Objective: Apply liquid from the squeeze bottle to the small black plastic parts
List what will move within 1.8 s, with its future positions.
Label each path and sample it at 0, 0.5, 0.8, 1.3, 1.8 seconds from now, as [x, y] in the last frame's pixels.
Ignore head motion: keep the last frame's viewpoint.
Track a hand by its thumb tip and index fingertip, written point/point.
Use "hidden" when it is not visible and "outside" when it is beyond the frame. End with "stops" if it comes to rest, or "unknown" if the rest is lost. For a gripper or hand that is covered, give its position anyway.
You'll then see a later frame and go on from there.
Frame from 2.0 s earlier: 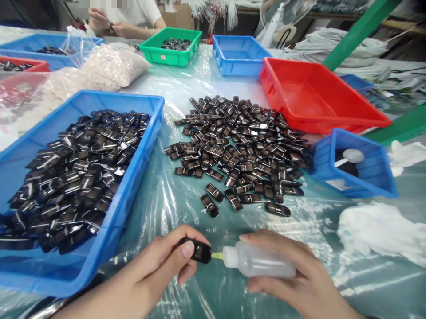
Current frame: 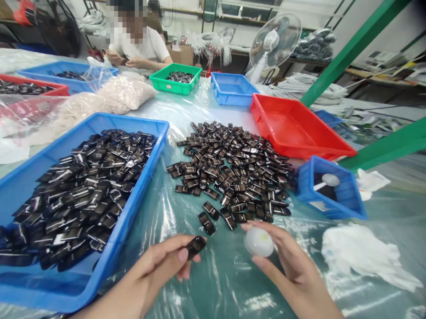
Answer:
small black plastic car shell: [194, 247] [194, 246] [200, 259] [200, 260] [202, 273]
left hand: [192, 246]/[206, 250] [192, 252]/[204, 236] [190, 263]/[205, 248] [187, 262]/[205, 252] [187, 270]/[206, 261]

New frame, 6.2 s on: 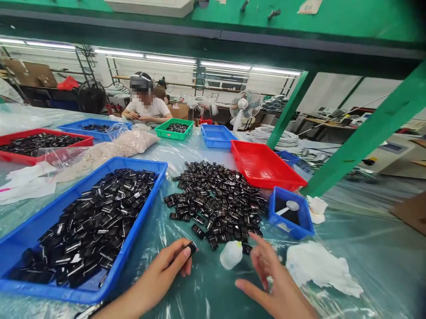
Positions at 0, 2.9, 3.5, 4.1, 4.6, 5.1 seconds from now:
translucent squeeze bottle with yellow nozzle: [231, 254] hidden hidden [236, 287] stops
small black plastic car shell: [190, 249] [189, 272] [189, 273] [190, 266] [190, 270] [191, 271]
left hand: [195, 245]/[193, 264] [191, 276]/[200, 267] [190, 278]/[199, 267] [189, 271]/[199, 253] [191, 274]/[200, 261] [189, 276]/[202, 260]

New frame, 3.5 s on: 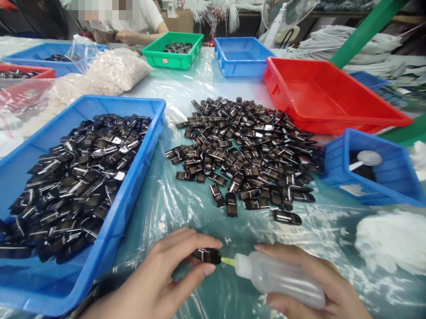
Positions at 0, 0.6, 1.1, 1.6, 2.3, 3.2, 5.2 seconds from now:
translucent squeeze bottle with yellow nozzle: hidden [281, 275] [281, 276] [281, 276] [280, 275] [281, 228] [297, 243]
small black plastic car shell: [207, 255] [209, 250] [209, 253] [210, 255] [207, 254] [198, 240] hidden
left hand: [209, 262]/[223, 248] [208, 254]/[223, 233] [210, 257]/[224, 242] [208, 257]/[227, 242] [207, 258]/[223, 246] [204, 249]/[211, 235] [140, 216]/[133, 164]

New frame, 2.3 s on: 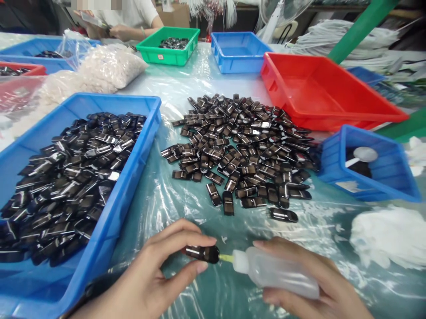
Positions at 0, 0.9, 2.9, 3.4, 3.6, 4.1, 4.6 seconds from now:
translucent squeeze bottle with yellow nozzle: [276, 272] [277, 226] [292, 242] [272, 227] [271, 232] [275, 266] [275, 276]
small black plastic car shell: [203, 253] [194, 240] hidden hidden hidden hidden hidden
small black plastic car shell: [182, 175] [182, 175] [182, 175] [196, 198] [201, 222] [194, 246] [191, 242]
left hand: [203, 258]/[218, 246] [199, 248]/[207, 234] [132, 218]/[123, 164] [201, 205]/[199, 197] [204, 228]/[208, 230] [203, 248]/[206, 257] [199, 249]/[203, 238]
right hand: [257, 285]/[256, 246] [276, 237]/[296, 211] [331, 265]/[414, 251] [269, 235]/[271, 216] [265, 243]/[267, 219] [258, 271]/[260, 246] [257, 278]/[257, 251]

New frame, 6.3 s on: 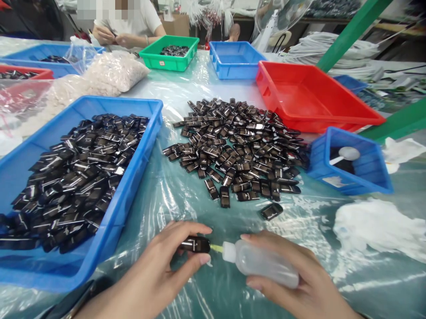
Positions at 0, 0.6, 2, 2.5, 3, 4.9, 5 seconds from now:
translucent squeeze bottle with yellow nozzle: [262, 263] [262, 259] [259, 219] [259, 219] [259, 219] [261, 259] [261, 260]
small black plastic car shell: [196, 244] [199, 236] [189, 225] [191, 236] [201, 267] hidden hidden
small black plastic car shell: [212, 188] [212, 188] [212, 188] [212, 188] [212, 188] [186, 222] [186, 222]
left hand: [207, 250]/[213, 236] [199, 238]/[214, 226] [192, 229]/[200, 217] [196, 239]/[207, 229] [203, 271]/[225, 266] [194, 225]/[199, 217] [195, 226]/[201, 217]
right hand: [245, 272]/[244, 240] [246, 268]/[245, 238] [267, 241]/[286, 223] [222, 251]/[216, 258] [220, 260]/[225, 262] [254, 267]/[245, 229] unknown

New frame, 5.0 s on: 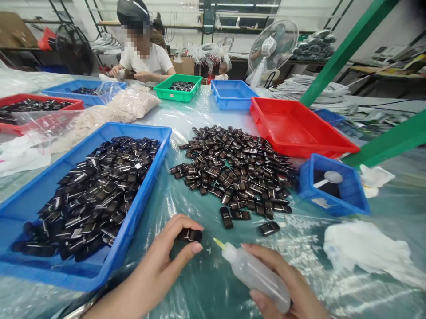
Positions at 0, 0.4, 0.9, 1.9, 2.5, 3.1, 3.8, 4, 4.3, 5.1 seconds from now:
translucent squeeze bottle with yellow nozzle: [255, 273] [255, 276] [255, 281] [254, 279] [252, 279] [254, 276] [256, 276] [256, 276] [256, 276] [253, 233]
small black plastic car shell: [190, 235] [192, 238] [197, 245] [199, 253] [198, 254] [199, 247] [199, 249] [199, 248] [199, 250] [191, 234]
left hand: [197, 238]/[203, 230] [197, 242]/[205, 236] [201, 251]/[212, 243] [206, 263]/[213, 252] [205, 265]/[213, 252] [198, 250]/[214, 241] [198, 254]/[213, 241] [198, 253]/[212, 240] [198, 253]/[212, 243] [192, 237]/[201, 228]

